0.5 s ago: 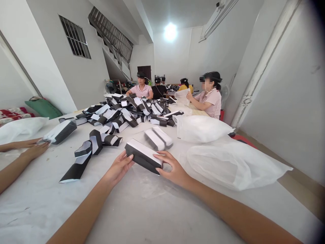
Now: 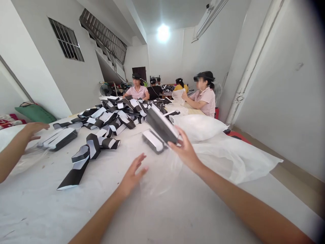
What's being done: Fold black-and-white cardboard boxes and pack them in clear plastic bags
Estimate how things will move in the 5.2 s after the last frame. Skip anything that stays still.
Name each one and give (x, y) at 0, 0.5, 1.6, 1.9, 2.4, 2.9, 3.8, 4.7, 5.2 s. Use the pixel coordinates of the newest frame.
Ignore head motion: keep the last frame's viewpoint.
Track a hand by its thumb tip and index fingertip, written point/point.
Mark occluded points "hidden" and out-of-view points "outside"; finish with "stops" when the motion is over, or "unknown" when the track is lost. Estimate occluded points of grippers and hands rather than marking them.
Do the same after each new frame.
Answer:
black-and-white folded cardboard piece: (158, 127) (186, 161) (174, 185) (165, 179) (144, 154) (144, 144) stops
black-and-white folded cardboard piece: (164, 123) (189, 152) (175, 171) (169, 169) (146, 150) (145, 142) stops
black-and-white folded cardboard piece: (110, 144) (110, 144) (110, 144) (110, 144) (110, 144) (110, 144) (113, 141) (131, 130) (165, 157)
black-and-white folded cardboard piece: (93, 145) (93, 145) (93, 145) (93, 145) (93, 145) (93, 145) (93, 145) (141, 131) (174, 160)
clear plastic bag: (159, 164) (155, 161) (151, 160) (151, 159) (151, 159) (149, 160) (151, 163) (153, 152) (153, 152)
left hand: (147, 166)/(145, 154) (151, 169)/(156, 162) (139, 160)/(146, 153) (142, 163)/(147, 151) (156, 178)/(164, 167) (145, 167)/(153, 160) (115, 144)/(114, 143) (136, 153)/(142, 143) (159, 180)/(166, 165)
right hand: (169, 144)/(173, 128) (208, 170)/(200, 149) (200, 183)/(189, 166) (186, 186)/(179, 166) (154, 166)/(152, 153) unknown

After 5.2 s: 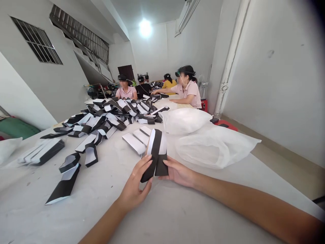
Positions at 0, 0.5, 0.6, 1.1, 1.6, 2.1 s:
black-and-white folded cardboard piece: (152, 155) (136, 153) (140, 157) (145, 172) (146, 173) (150, 168)
black-and-white folded cardboard piece: (162, 156) (162, 155) (167, 151) (153, 158) (149, 162) (152, 160)
left hand: (150, 177)/(154, 162) (141, 167)/(134, 154) (140, 170)/(136, 156) (147, 180)/(146, 164) (144, 178)/(143, 160) (139, 167)/(136, 155)
right hand: (163, 161)/(156, 156) (163, 168)/(159, 155) (167, 161)/(164, 150) (165, 165)/(158, 150) (166, 169)/(156, 162) (169, 167)/(158, 158)

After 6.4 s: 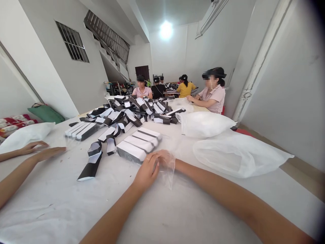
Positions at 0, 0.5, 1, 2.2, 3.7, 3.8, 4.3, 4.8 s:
clear plastic bag: (148, 153) (153, 147) (159, 149) (160, 155) (161, 158) (161, 158) (161, 155) (163, 154)
left hand: (158, 163)/(163, 156) (146, 155)/(147, 156) (147, 167)/(151, 158) (155, 180)/(156, 163) (140, 174)/(145, 169) (141, 170)/(144, 168) (139, 164)/(138, 171) (143, 170)/(143, 156)

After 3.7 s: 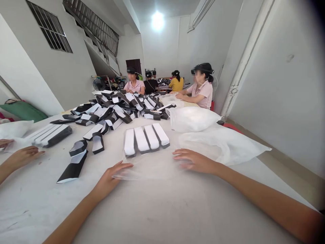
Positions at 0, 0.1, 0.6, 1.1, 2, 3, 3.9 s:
left hand: (126, 172)/(132, 166) (127, 168)/(131, 165) (125, 162)/(125, 169) (129, 168)/(129, 154) (137, 179)/(143, 171) (126, 168)/(127, 171) (140, 181)/(143, 166)
right hand: (180, 166)/(173, 159) (177, 157)/(173, 158) (175, 149)/(175, 153) (176, 152)/(169, 145) (171, 166)/(163, 163) (176, 153)/(172, 150) (168, 171)/(162, 159)

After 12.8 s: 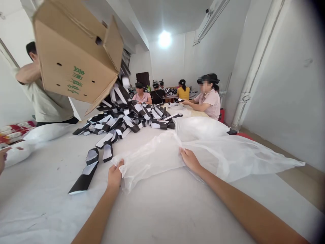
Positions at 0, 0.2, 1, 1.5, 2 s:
translucent white plastic bags: (150, 157) (149, 157) (147, 154) (169, 189) (162, 191)
left hand: (125, 160)/(125, 165) (125, 160)/(126, 164) (113, 157)/(112, 160) (148, 167)/(145, 160) (138, 166)/(139, 163)
right hand: (180, 147)/(182, 157) (180, 148)/(182, 157) (184, 133)/(186, 139) (184, 152)/(189, 152) (176, 144)/(178, 141)

